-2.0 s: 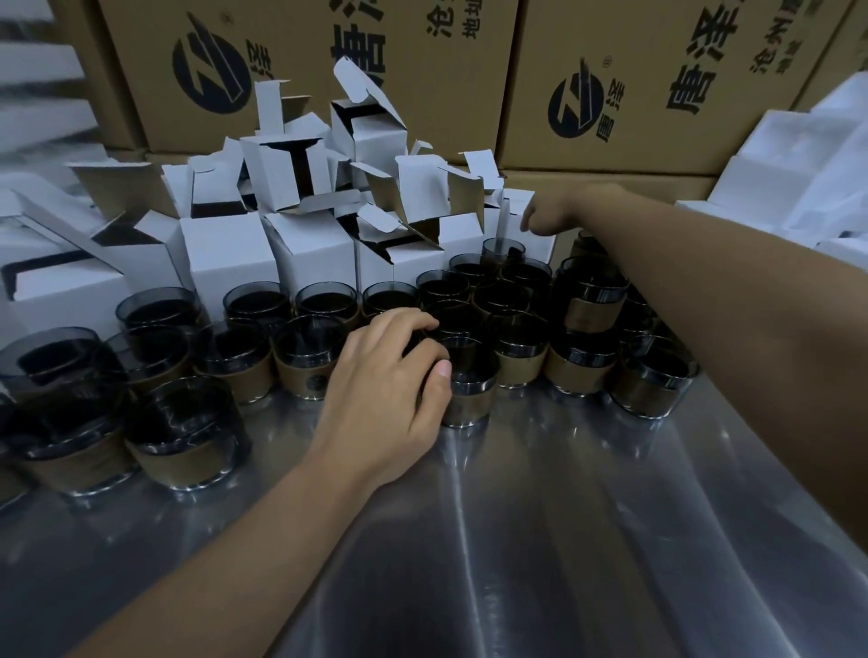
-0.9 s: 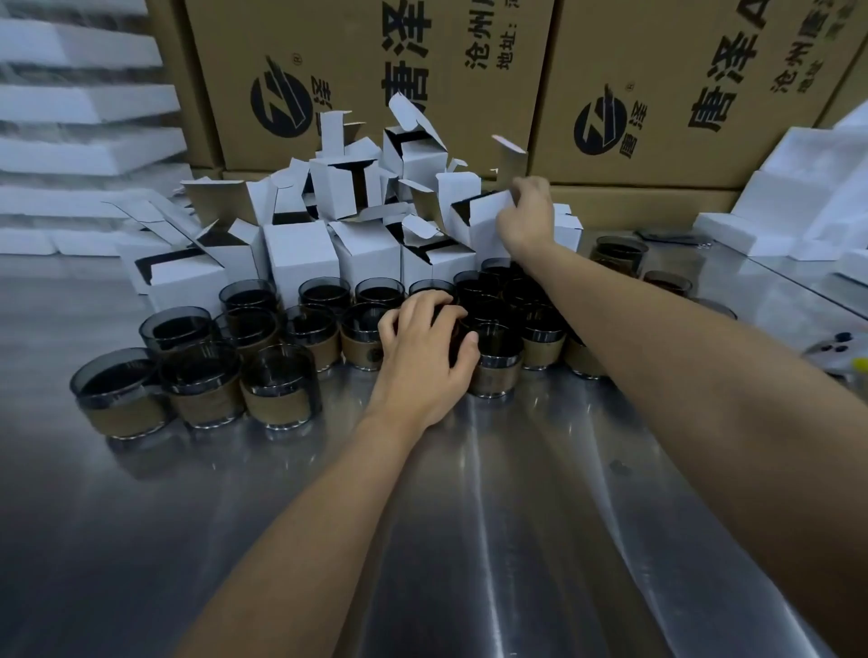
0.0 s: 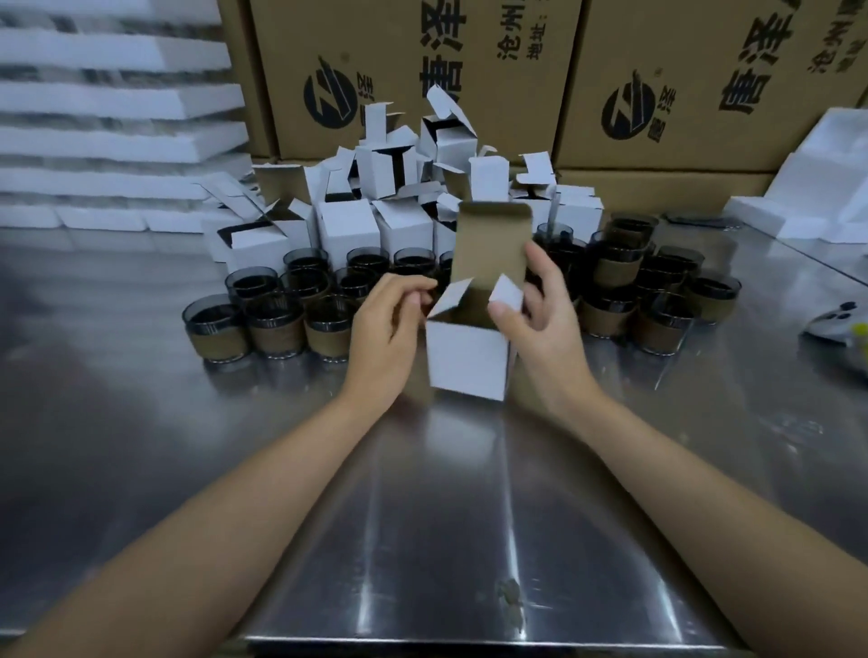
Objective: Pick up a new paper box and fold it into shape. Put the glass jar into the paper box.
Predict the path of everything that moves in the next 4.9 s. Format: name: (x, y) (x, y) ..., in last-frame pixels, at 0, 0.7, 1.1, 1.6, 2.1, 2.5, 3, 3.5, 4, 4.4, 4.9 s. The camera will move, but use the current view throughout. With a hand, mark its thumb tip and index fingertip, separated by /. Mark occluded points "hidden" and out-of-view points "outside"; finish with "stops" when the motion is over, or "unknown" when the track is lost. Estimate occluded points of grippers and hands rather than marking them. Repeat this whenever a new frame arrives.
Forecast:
white paper box: (471, 346) (452, 352) (464, 350) (459, 354) (454, 365) (458, 356) (444, 344) (439, 349) stops
dark glass jar with brown label: (511, 325) (511, 325) (511, 325) (511, 325) (511, 325) (511, 325) (516, 313) (490, 313) (453, 299) (469, 315) (462, 310)
left hand: (414, 296)/(434, 287) (380, 302)/(406, 286) (402, 306)/(397, 313) (408, 318)/(390, 343) (420, 314)/(394, 343) (399, 283)/(376, 330) (453, 317)/(435, 322) (506, 356)/(472, 258) (478, 329)/(435, 261) (480, 337)/(443, 242) (465, 334)/(440, 259)
right hand: (486, 304)/(521, 248) (507, 301)/(485, 296) (502, 301)/(506, 309) (490, 303)/(511, 325) (488, 315)/(500, 345) (536, 290)/(529, 287) (519, 293)/(516, 302) (494, 273)/(520, 263) (487, 291)/(480, 263) (475, 309)/(467, 290) (489, 289)/(479, 276)

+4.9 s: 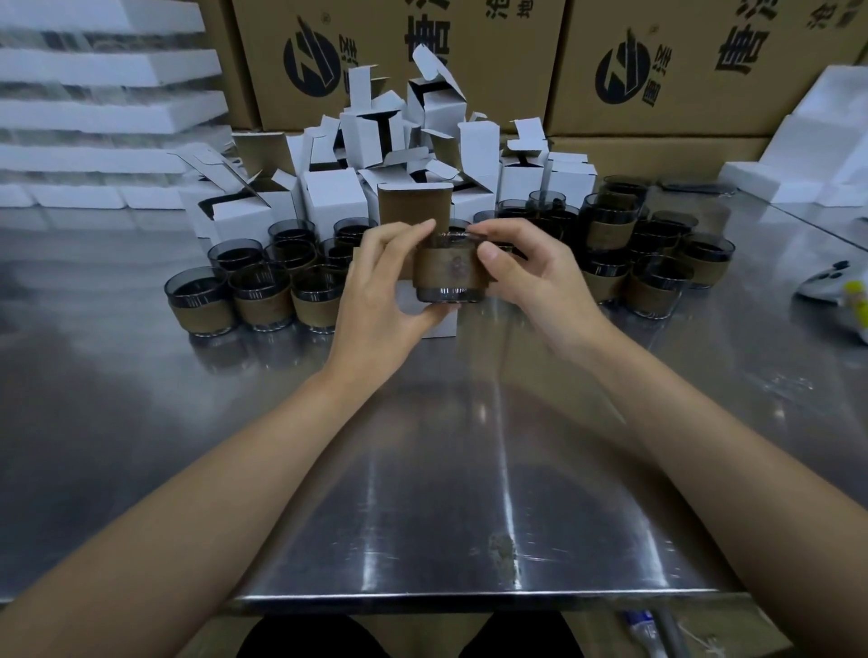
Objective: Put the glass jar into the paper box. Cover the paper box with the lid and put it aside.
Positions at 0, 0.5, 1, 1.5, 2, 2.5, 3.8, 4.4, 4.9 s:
white paper box: (427, 312) (431, 309) (462, 313) (462, 311) (457, 316) (474, 324) (462, 315) stops
dark glass jar with brown label: (450, 267) (463, 247) (462, 263) (461, 277) (463, 283) (463, 283) hidden hidden hidden
left hand: (456, 298)/(428, 220) (445, 300)/(427, 281) (462, 307)/(417, 255) (451, 282)/(420, 240) (401, 262)/(401, 232) (435, 278)/(457, 282) (429, 276)/(452, 273) (439, 275)/(453, 273) (446, 286)/(443, 269)
right hand: (478, 249)/(468, 236) (494, 239)/(494, 233) (486, 269)/(483, 262) (494, 265)/(475, 262) (516, 236)/(485, 233) (523, 239)/(481, 221) (482, 266)/(461, 260) (476, 275)/(458, 267) (472, 285)/(467, 278)

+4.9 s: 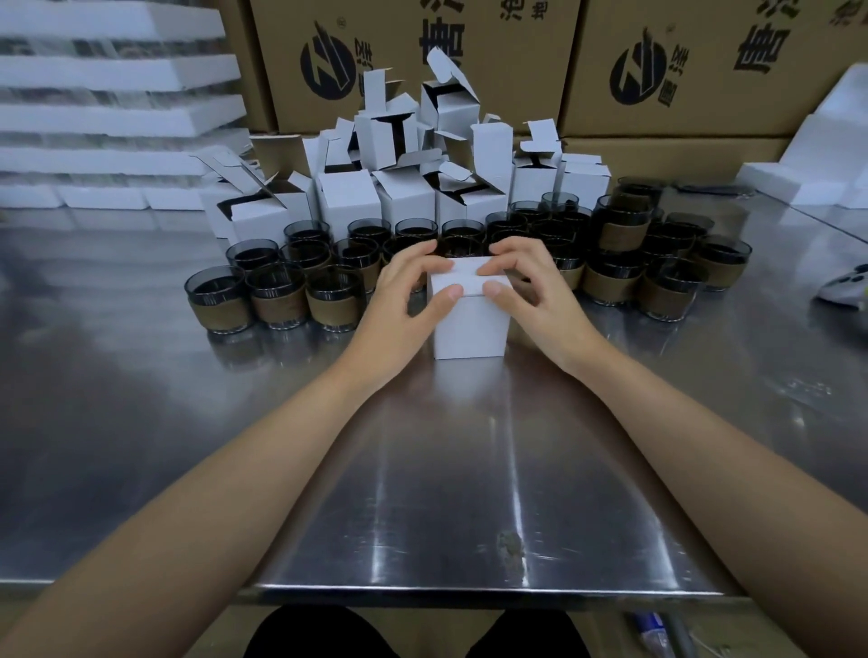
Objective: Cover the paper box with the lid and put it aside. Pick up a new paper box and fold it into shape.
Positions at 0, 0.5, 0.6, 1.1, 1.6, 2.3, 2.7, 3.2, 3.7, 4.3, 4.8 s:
white paper box: (471, 312) (547, 200) (567, 166) (568, 123) (550, 162) (539, 165) (531, 186) (538, 185) stops
white paper box: (472, 205) (472, 205) (472, 205) (472, 205) (472, 205) (472, 205) (472, 205) (472, 205) (465, 202) (478, 232) (464, 325)
left hand: (457, 287)/(455, 270) (461, 285)/(455, 224) (468, 281)/(470, 234) (470, 265)/(483, 241) (472, 258)/(483, 241) (471, 260)/(484, 250) (470, 259)/(483, 252) (464, 263)/(475, 255) (473, 263)/(475, 254) (426, 253)/(434, 250) (434, 260)/(416, 291)
right hand: (483, 287)/(479, 279) (549, 211)/(573, 166) (567, 171)/(599, 131) (567, 145)/(606, 95) (564, 190)/(573, 137) (563, 169)/(550, 146) (563, 180)/(547, 175) (510, 150)/(506, 164) (497, 193)/(480, 173) (520, 181)/(530, 137) (480, 263)/(477, 232)

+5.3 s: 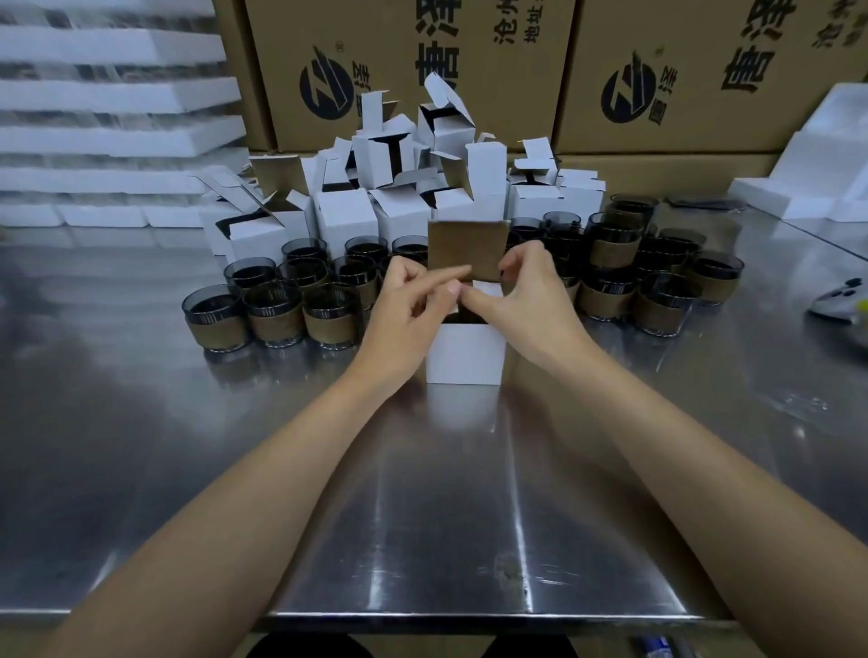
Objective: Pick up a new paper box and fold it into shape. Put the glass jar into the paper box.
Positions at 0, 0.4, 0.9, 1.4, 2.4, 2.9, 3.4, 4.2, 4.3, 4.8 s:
white paper box: (465, 342) (468, 341) (474, 323) stops
dark glass jar with brown label: (613, 241) (613, 241) (613, 241) (613, 241) (613, 241) (614, 199) (496, 260) (478, 263) (475, 267) (464, 284)
left hand: (449, 276)/(466, 260) (446, 276)/(454, 274) (415, 297)/(427, 291) (414, 297)/(435, 275) (480, 329)/(458, 268) (481, 325)/(450, 258) (475, 315)/(436, 236) (471, 296)/(436, 233) (472, 298)/(436, 233) (470, 299)/(439, 242)
right hand: (454, 282)/(500, 269) (502, 261)/(486, 254) (519, 291)/(483, 289) (525, 301)/(500, 245) (628, 260)/(647, 221) (607, 223)/(626, 220) (493, 236)/(512, 260) (485, 277)/(494, 252) (482, 283)/(489, 259) (485, 286)/(477, 284)

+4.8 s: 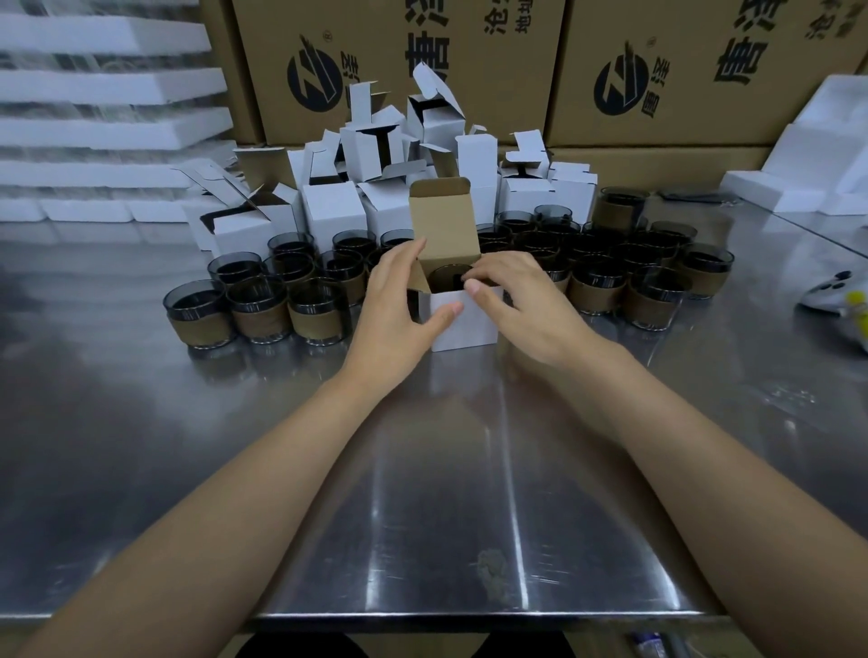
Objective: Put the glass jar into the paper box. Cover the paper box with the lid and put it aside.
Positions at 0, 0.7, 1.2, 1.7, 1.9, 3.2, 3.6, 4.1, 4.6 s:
white paper box: (461, 315) (458, 310) (457, 309) (451, 318) (451, 316) (450, 316) (451, 317) (450, 313) (454, 267)
left hand: (457, 293)/(426, 236) (379, 263)/(410, 253) (403, 261)/(442, 267) (418, 285)/(423, 267) (415, 279)/(427, 260) (430, 279)/(432, 268) (430, 289)/(430, 289) (457, 293)/(446, 277) (413, 242)/(411, 221)
right hand: (473, 280)/(465, 278) (490, 269)/(475, 263) (498, 263)/(475, 263) (476, 275)/(468, 279) (476, 275)/(469, 274) (466, 282)/(454, 265) (473, 284)/(449, 275) (462, 313)/(463, 284) (462, 310)/(464, 226)

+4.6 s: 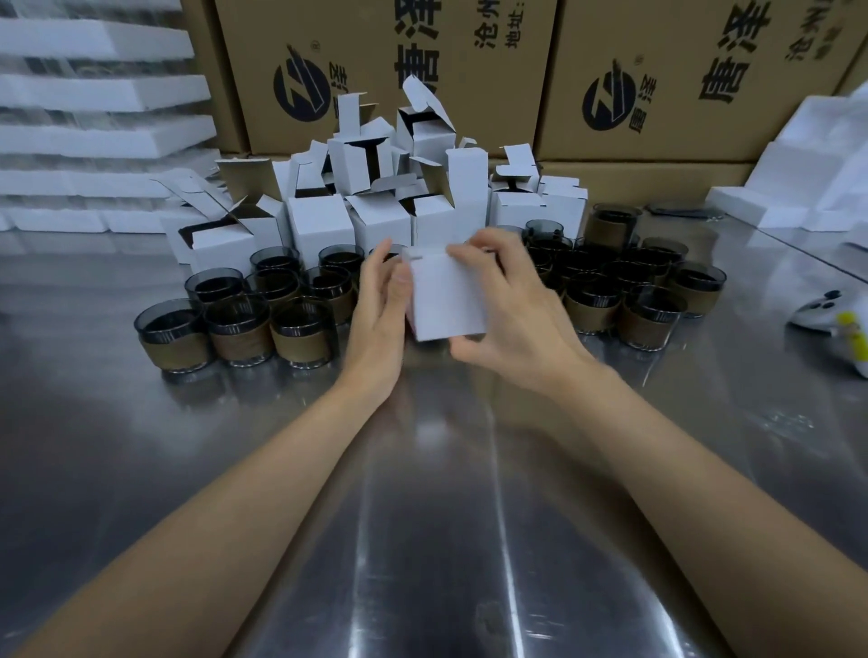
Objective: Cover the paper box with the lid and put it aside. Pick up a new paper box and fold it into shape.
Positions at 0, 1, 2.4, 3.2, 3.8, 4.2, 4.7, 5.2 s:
white paper box: (446, 292) (562, 166) stops
white paper box: (380, 221) (380, 221) (380, 221) (380, 221) (374, 220) (382, 196) (446, 179) (436, 337)
left hand: (403, 264)/(401, 240) (467, 293)/(477, 297) (441, 289)/(439, 284) (432, 300)/(427, 290) (446, 294)/(421, 263) (448, 291)/(426, 263) (414, 283)/(418, 258) (392, 285)/(416, 298)
right hand: (454, 334)/(456, 247) (565, 193)/(584, 141) (449, 245)/(455, 264) (424, 236)/(418, 229) (357, 222)/(392, 203) (364, 206)/(398, 176) (452, 191)/(500, 153) (470, 321)/(447, 293)

